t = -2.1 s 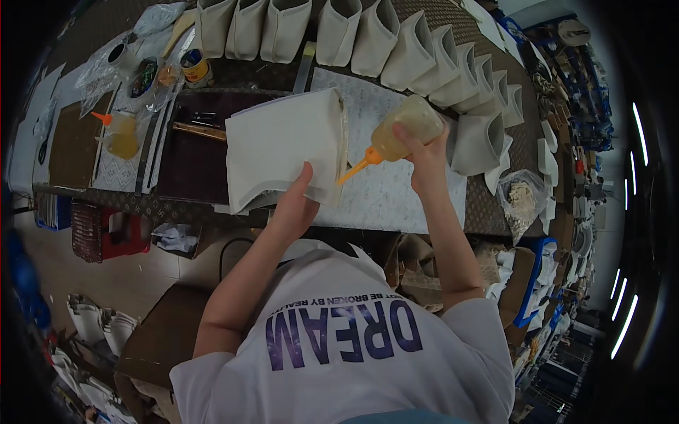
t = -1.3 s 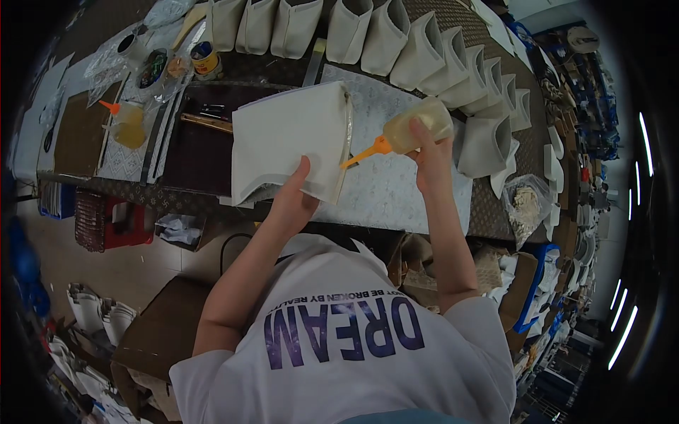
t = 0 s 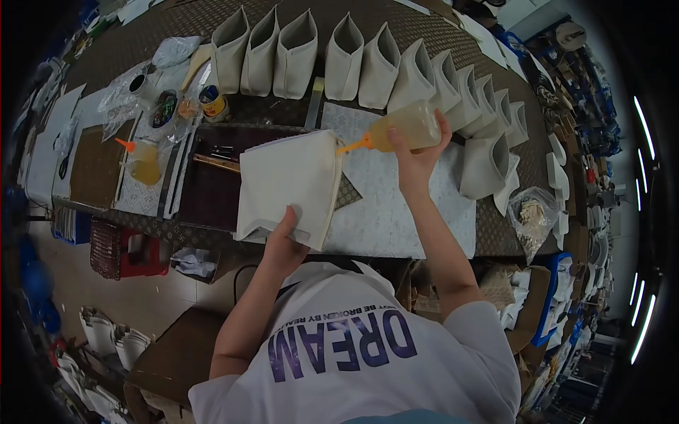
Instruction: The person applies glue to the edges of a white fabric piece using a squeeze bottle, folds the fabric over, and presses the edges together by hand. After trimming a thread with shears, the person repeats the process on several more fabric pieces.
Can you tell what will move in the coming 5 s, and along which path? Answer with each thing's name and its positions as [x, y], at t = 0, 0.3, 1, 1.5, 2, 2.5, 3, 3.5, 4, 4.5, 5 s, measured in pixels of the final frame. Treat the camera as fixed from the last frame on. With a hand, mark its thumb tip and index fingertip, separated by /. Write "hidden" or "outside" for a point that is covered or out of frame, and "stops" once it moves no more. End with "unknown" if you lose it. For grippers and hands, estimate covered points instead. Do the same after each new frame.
squeeze glue bottle with orange nozzle: [404, 128] [415, 120] [445, 99] [389, 76] [385, 74] [380, 118] [389, 190] [408, 113] [384, 105] [388, 152] [462, 160]
white fabric pouch: [291, 185] [295, 177] [293, 166] [283, 206] [289, 206] [290, 197] [292, 184] [296, 206] [290, 201] [296, 178] [288, 169]
left hand: [287, 207]/[305, 202] [295, 195]/[315, 190] [274, 126]/[271, 118] [292, 144]/[291, 144] [299, 144]/[300, 144] [302, 131]/[300, 133] [296, 119]/[296, 119] [306, 141]/[303, 144] [296, 135]/[294, 138] [290, 115]/[289, 118] [280, 155]/[268, 157]

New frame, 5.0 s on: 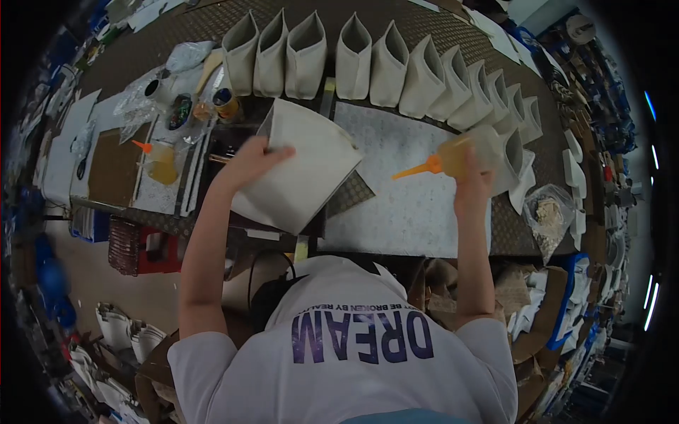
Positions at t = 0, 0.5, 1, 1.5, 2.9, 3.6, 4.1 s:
squeeze glue bottle with orange nozzle: [468, 154] [493, 162] [477, 120] [444, 109] [430, 193] [444, 131] [432, 178]
white fabric pouch: [297, 166] [301, 133] [325, 154] [333, 171] [342, 169] [331, 177] [330, 170]
left hand: [289, 153]/[278, 155] [246, 128]/[272, 122] [312, 164]/[327, 161] [335, 191]/[342, 191] [350, 182]/[367, 182] [321, 192]/[344, 190] [327, 179]/[351, 179]
right hand: [468, 151]/[476, 140] [503, 159]/[500, 153] [474, 119]/[500, 115] [433, 106]/[469, 97] [424, 191]/[454, 175] [441, 126]/[468, 126] [422, 176]/[457, 162]

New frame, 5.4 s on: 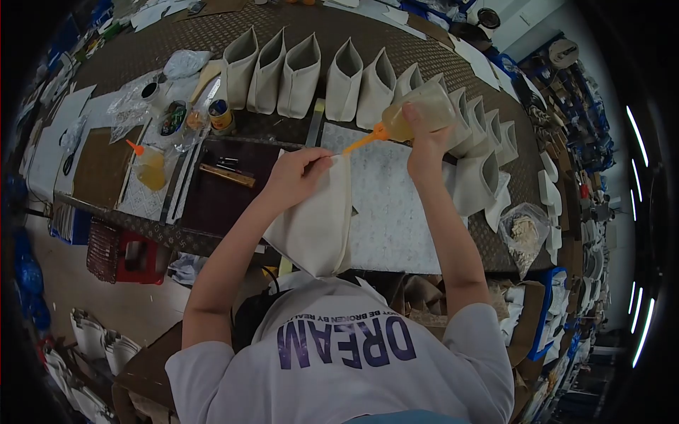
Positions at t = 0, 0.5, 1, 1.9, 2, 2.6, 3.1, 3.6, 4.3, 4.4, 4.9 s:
squeeze glue bottle with orange nozzle: [417, 113] [409, 124] [414, 172] [422, 122] [424, 114] [416, 115] [418, 183] [476, 267] [476, 308] [477, 304] [475, 300]
white fabric pouch: [315, 214] [315, 212] [316, 199] [320, 213] [318, 214] [318, 208] [318, 189] [388, 189] [445, 194] [454, 184] [454, 184]
left hand: [328, 163]/[329, 157] [329, 157]/[330, 151] [327, 142]/[328, 138] [330, 157]/[331, 156] [331, 158]/[331, 156] [328, 150]/[328, 149] [318, 130]/[317, 131] [433, 168]/[426, 167] [462, 191]/[463, 176] [464, 190]/[464, 172] [517, 181]/[517, 179]
right hand: [409, 110]/[439, 97] [398, 120]/[432, 102] [395, 174]/[440, 148] [415, 115]/[442, 109] [418, 106]/[443, 102] [399, 118]/[437, 98] [399, 187]/[446, 162] [492, 267]/[480, 260] [487, 311]/[481, 303] [488, 307]/[481, 299] [487, 301]/[475, 296]

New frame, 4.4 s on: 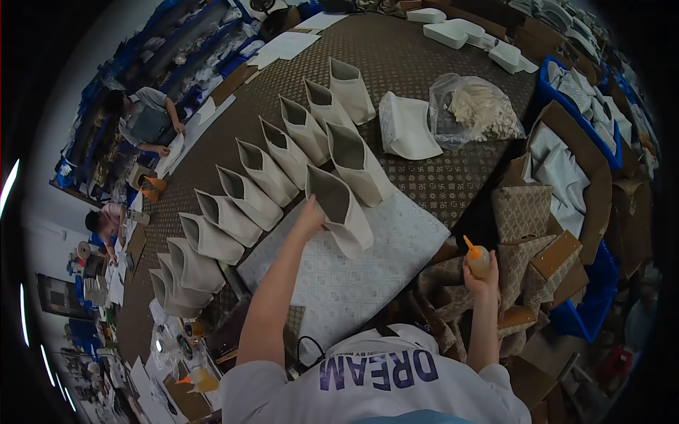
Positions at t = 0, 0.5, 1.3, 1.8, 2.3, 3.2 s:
squeeze glue bottle with orange nozzle: [478, 262] [475, 258] [477, 275] [402, 278] [333, 295] [312, 278]
white fabric pouch: [406, 126] [406, 126] [415, 121] [233, 351] [238, 343] [213, 355]
left hand: [325, 217]/[316, 195] [349, 136]/[349, 131] [381, 123]/[376, 124] [210, 334]/[208, 326] [265, 353]/[258, 360] [206, 377]/[201, 365]
right hand: [494, 251]/[481, 250] [488, 246]/[474, 250] [492, 267]/[480, 266] [412, 262]/[397, 267] [332, 277]/[328, 284] [302, 277]/[313, 259]

